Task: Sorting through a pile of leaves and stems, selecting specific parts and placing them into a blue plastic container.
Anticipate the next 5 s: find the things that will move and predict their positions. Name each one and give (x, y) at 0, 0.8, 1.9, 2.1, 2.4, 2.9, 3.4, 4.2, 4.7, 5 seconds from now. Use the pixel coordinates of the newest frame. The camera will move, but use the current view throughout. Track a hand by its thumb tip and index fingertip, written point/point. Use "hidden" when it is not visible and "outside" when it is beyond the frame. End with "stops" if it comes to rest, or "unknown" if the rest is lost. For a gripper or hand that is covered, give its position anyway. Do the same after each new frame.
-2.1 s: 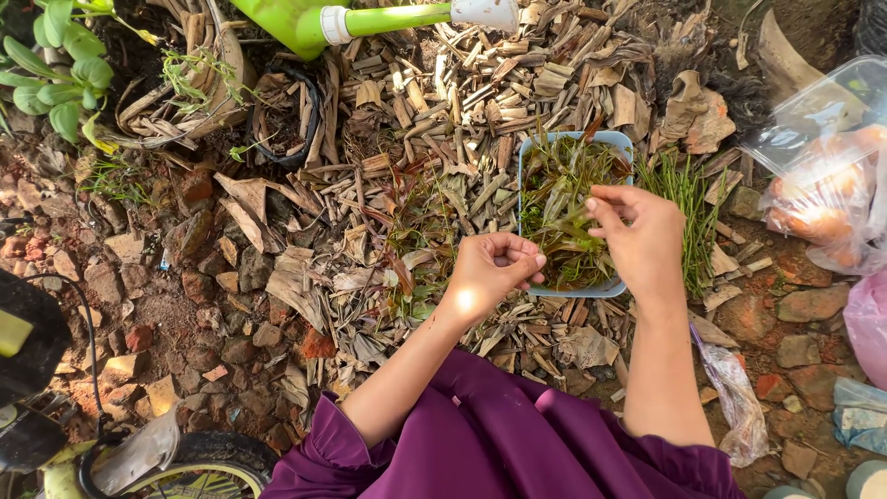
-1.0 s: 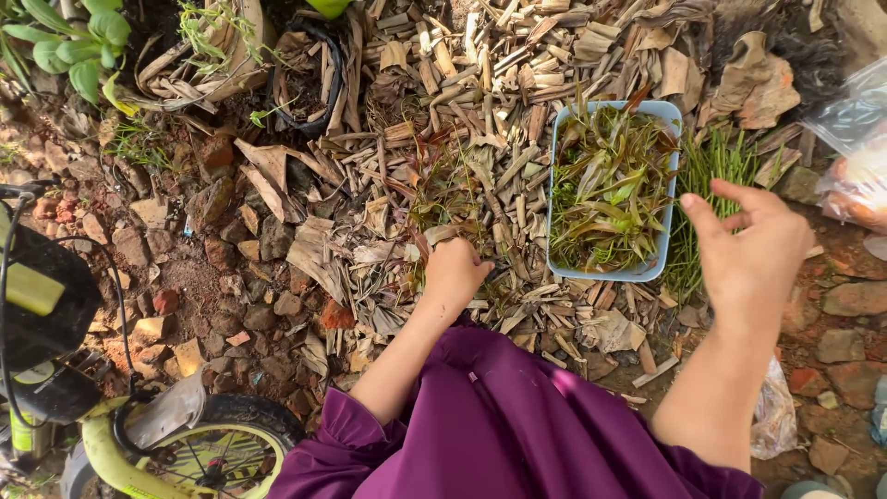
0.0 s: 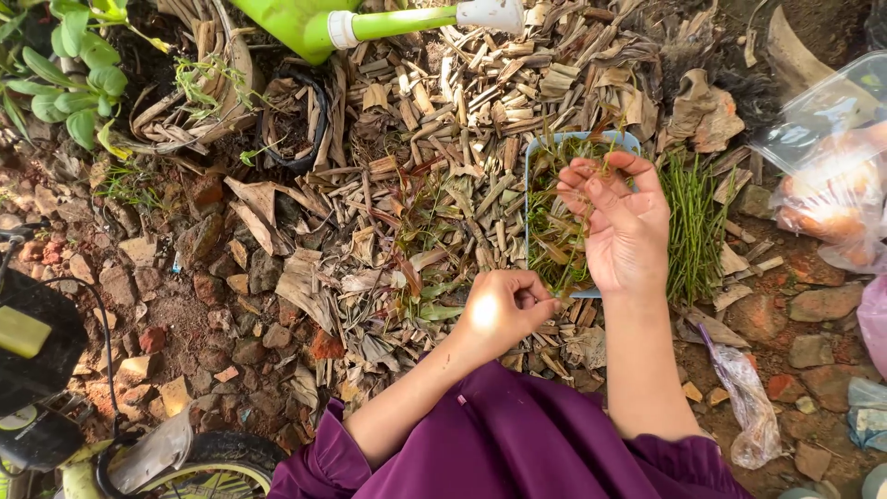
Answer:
thin sprig with brownish-green leaves: (588, 222) (543, 224) (566, 218) (573, 214) (577, 222) (587, 236) (569, 234) (653, 223) hidden hidden
long sprig with olive leaves: hidden hidden hidden hidden hidden hidden hidden (482, 284) (585, 226) (594, 214)
left hand: (554, 304)/(543, 307) (533, 203)/(537, 201) (526, 215)/(534, 211) (531, 221)/(539, 218) (548, 240)/(554, 239) (546, 244)/(550, 247) (544, 233)/(541, 208) (465, 278)/(466, 277) (552, 269)/(520, 214) (521, 254)/(515, 238)
right hand: (595, 185)/(615, 162) (559, 245)/(569, 238) (602, 230)/(603, 219) (623, 211)/(624, 192) (603, 204)/(599, 177) (637, 189)/(641, 180) (593, 239)/(599, 226) (652, 225)/(662, 207) (574, 234)/(570, 226) (614, 207)/(606, 193)

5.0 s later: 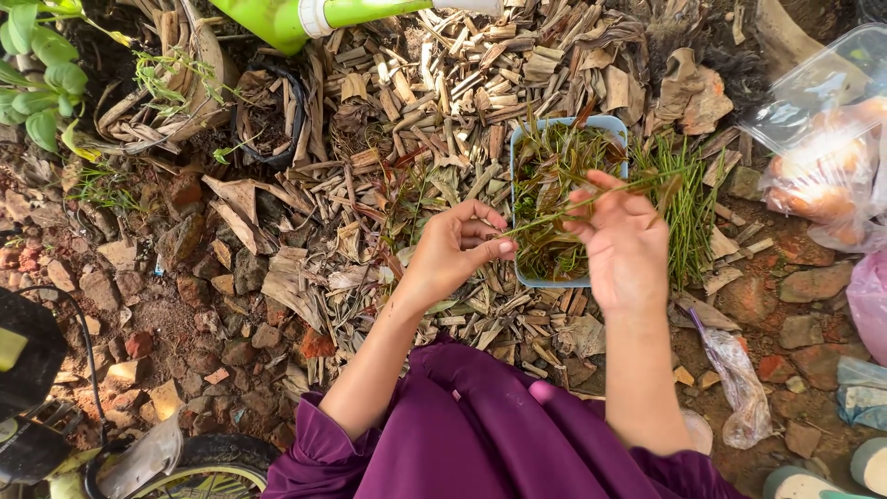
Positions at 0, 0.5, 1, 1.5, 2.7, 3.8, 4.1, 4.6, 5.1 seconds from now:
long sprig with olive leaves: (582, 204) (576, 202) (619, 201) (609, 205) (475, 230) (663, 224) hidden hidden hidden
short thin green sprig: hidden hidden hidden hidden hidden hidden hidden (387, 233) (522, 227)
left hand: (509, 246)/(503, 230) (521, 252)/(513, 244) (538, 228)/(532, 226) (575, 240)/(572, 239) (465, 220)/(464, 225) (409, 228)/(404, 224) (393, 248)/(382, 242) (382, 245)/(379, 239) (520, 249)/(520, 249)
right hand: (602, 196)/(594, 182) (525, 243)/(546, 188) (593, 218)/(617, 172) (595, 217)/(619, 172) (579, 216)/(594, 171) (663, 222)/(682, 217) (605, 216)/(599, 202) (572, 236)/(573, 221) (528, 227)/(530, 219)

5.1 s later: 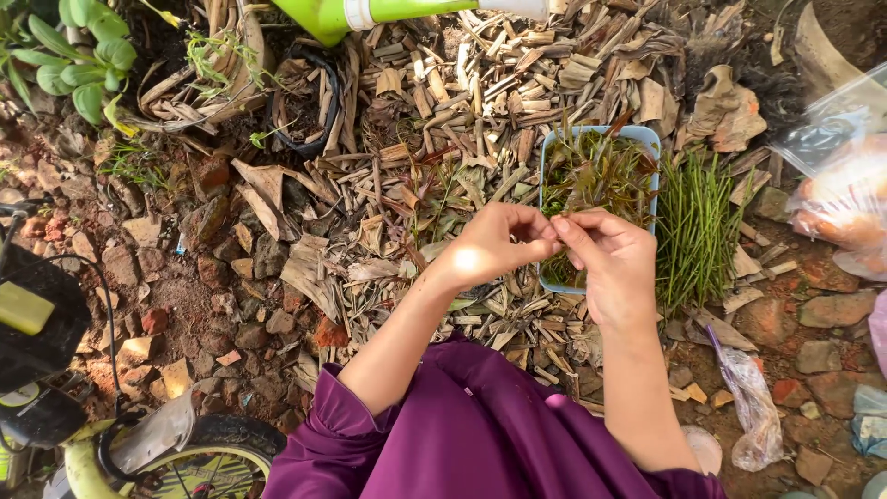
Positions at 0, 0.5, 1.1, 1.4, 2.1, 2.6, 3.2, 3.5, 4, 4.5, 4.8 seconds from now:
short thin green sprig: (557, 226) (603, 236) (614, 235) (606, 238) (692, 221) hidden hidden hidden hidden hidden hidden
sprig with reddish leaves: hidden (427, 256) (427, 256) (427, 256) (416, 239) (466, 224) (534, 211) (546, 226) (540, 231) (533, 216) (549, 228)
left hand: (553, 247)/(552, 248) (583, 252)/(587, 249) (584, 258)/(587, 254) (584, 242)/(584, 239) (402, 213)/(399, 212) (460, 208)/(457, 210) (532, 227)/(534, 224) (549, 241)/(529, 229) (537, 209)/(544, 208) (514, 174)/(516, 168) (541, 190)/(548, 186)
right hand: (565, 226)/(566, 218) (628, 235)/(627, 230) (638, 213)/(646, 213) (630, 222)/(638, 223) (696, 219)/(716, 232) (602, 226)/(614, 222) (568, 211)/(569, 190) (563, 226)/(573, 214) (559, 234)/(565, 219) (552, 239)/(557, 230) (556, 238)/(561, 232)

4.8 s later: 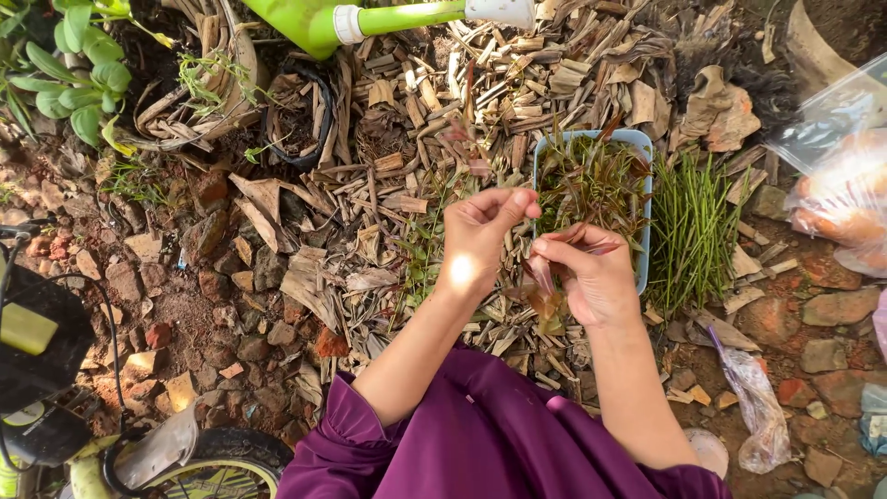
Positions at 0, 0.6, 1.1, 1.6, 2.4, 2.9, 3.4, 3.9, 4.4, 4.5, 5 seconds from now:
sprig with reddish leaves: (535, 236) (423, 127) (583, 199) (589, 197) stops
long thin stem with small leaves: hidden hidden hidden hidden hidden (455, 204) (513, 229) (609, 217) (505, 182) (522, 172) (367, 115)
left hand: (528, 198)/(536, 194) (430, 136)/(441, 135) (540, 206)/(548, 214) (569, 237)/(573, 240) (500, 196)/(498, 198) (459, 215)/(453, 208) (515, 231)/(508, 215) (578, 283)/(578, 235) (493, 166)/(500, 170) (505, 170)/(513, 165) (421, 139)/(437, 135)
right hand: (546, 245)/(550, 239) (554, 268)/(559, 259) (607, 226)/(644, 185) (616, 215)/(614, 204) (572, 246)/(586, 240) (712, 233)/(714, 233) (665, 212)/(669, 194) (630, 194)/(633, 187) (554, 255)/(559, 256) (558, 253)/(562, 253) (558, 270)/(564, 266)

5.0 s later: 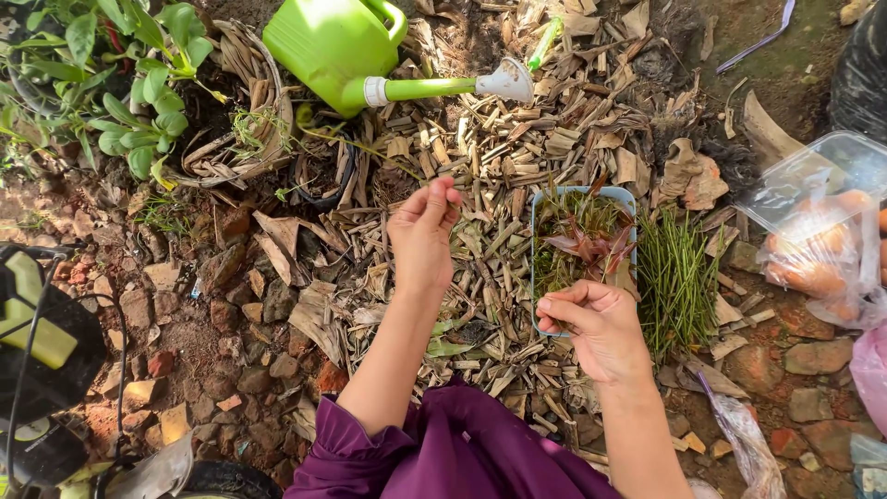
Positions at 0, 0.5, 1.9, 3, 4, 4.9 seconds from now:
long thin stem with small leaves: (395, 161) (550, 230) (570, 280) (666, 279) hidden hidden
sprig with broad green leaves: hidden hidden hidden (436, 339) (436, 339) (622, 227)
left hand: (438, 183)/(452, 181) (545, 263)/(555, 261) (544, 278)/(551, 281) (447, 263)/(441, 258) (436, 277)/(433, 275) (495, 323)/(483, 269)
right hand: (553, 303)/(558, 300) (679, 268)/(692, 270) (593, 265)/(603, 264) (664, 276)/(691, 262) (600, 279)/(613, 259) (612, 237)/(625, 226)

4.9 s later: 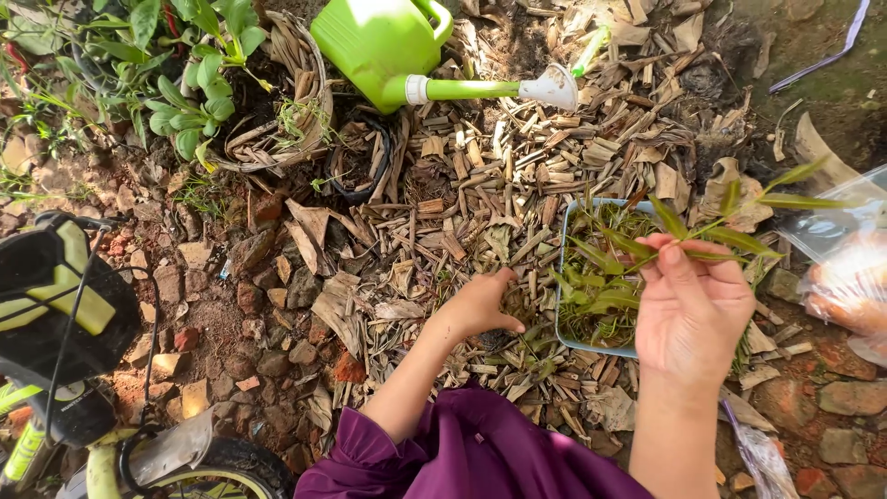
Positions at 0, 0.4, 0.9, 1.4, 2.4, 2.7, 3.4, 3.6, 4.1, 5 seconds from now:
sprig with broad green leaves: (672, 243) (570, 263) (574, 261) (546, 243) (479, 155) (558, 186) (625, 259) (629, 267) (626, 256) (626, 256)
small thin stem: hidden hidden hidden hidden hidden hidden hidden hidden (481, 254) (545, 274)
left hand: (527, 329)/(518, 273) (563, 251)/(565, 239) (568, 242)/(567, 226) (544, 221)/(552, 220) (502, 186)/(508, 187) (553, 222)/(562, 220) (600, 287)/(606, 286) (610, 298)/(614, 299) (484, 254)/(478, 252) (534, 260)/(547, 257)
right hand: (669, 253)/(684, 243) (575, 272)/(582, 261) (585, 279)/(594, 267) (563, 293)/(570, 281) (551, 326)/(562, 322) (671, 266)/(677, 262) (644, 268)/(654, 266) (641, 272)/(646, 271) (631, 285)/(650, 277) (540, 292)/(533, 297)

